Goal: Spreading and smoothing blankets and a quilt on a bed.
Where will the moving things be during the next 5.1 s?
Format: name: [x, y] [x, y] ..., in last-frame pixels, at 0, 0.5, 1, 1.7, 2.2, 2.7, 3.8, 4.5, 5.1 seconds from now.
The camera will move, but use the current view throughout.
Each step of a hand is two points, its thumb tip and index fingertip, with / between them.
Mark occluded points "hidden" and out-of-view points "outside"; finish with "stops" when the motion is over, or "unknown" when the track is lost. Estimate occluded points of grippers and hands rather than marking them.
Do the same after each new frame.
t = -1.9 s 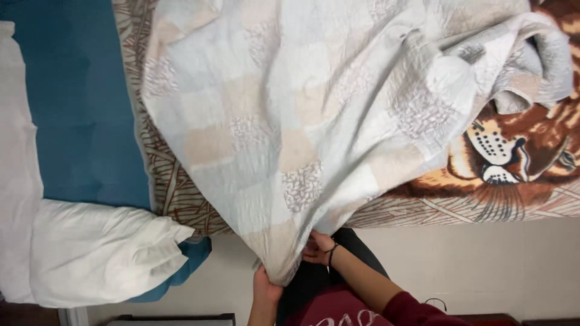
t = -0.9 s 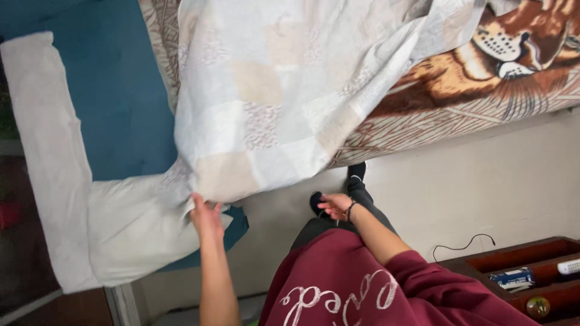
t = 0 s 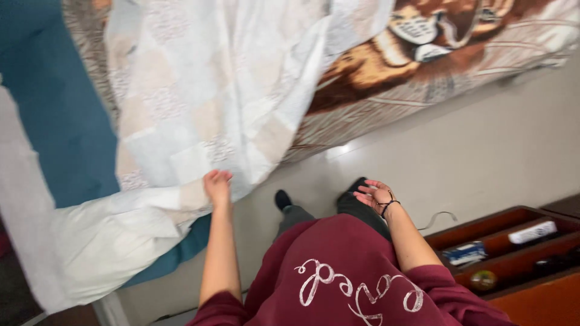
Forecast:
pale patchwork quilt: [217, 72] [217, 72] [217, 72] [217, 72] [217, 72] [217, 72] outside outside outside
left hand: [221, 175]/[218, 172] [388, 130]/[389, 122] [507, 52]/[505, 44] outside outside outside outside outside outside
right hand: [372, 188]/[367, 182] [509, 190]/[510, 172] outside outside outside outside outside outside outside

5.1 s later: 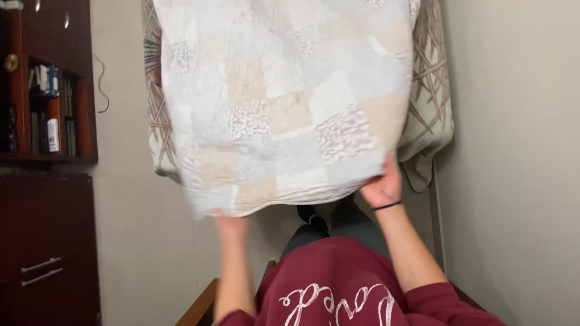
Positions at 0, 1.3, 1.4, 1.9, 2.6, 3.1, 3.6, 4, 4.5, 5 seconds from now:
pale patchwork quilt: [285, 81] [332, 97] [317, 103] [297, 83] stops
left hand: [214, 207]/[232, 195] [349, 195]/[345, 196] [348, 196]/[343, 197] [358, 197]/[351, 199] [218, 242]/[221, 234] [134, 236]/[141, 229] [44, 205]/[54, 200] outside [59, 89]/[68, 92] [153, 78]/[158, 83]
right hand: [386, 154]/[367, 145] [491, 196]/[476, 192] [481, 198]/[471, 197] [421, 180]/[414, 172] [284, 186]/[279, 179] [200, 164]/[194, 152] [138, 152]/[136, 143] [90, 143]/[91, 133] unknown

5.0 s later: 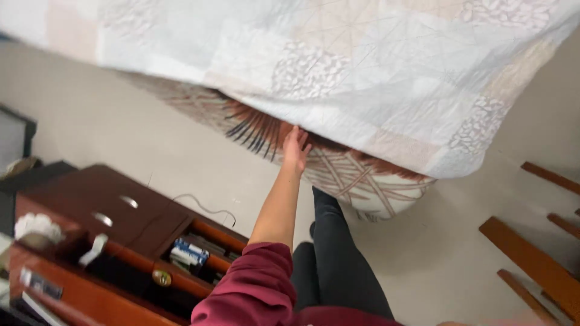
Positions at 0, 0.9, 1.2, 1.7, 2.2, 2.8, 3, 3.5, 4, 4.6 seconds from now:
pale patchwork quilt: [335, 50] [288, 7] [281, 28] [262, 46] [282, 64] [297, 87] [285, 75] [247, 30] stops
left hand: [296, 128]/[297, 127] [300, 135]/[304, 127] [278, 167]/[285, 156] [250, 190]/[247, 194] [228, 214]/[238, 204] [213, 207]/[210, 193] [214, 203]/[211, 198] [227, 225]/[224, 221] [202, 245]/[202, 238] [115, 216]/[111, 203]

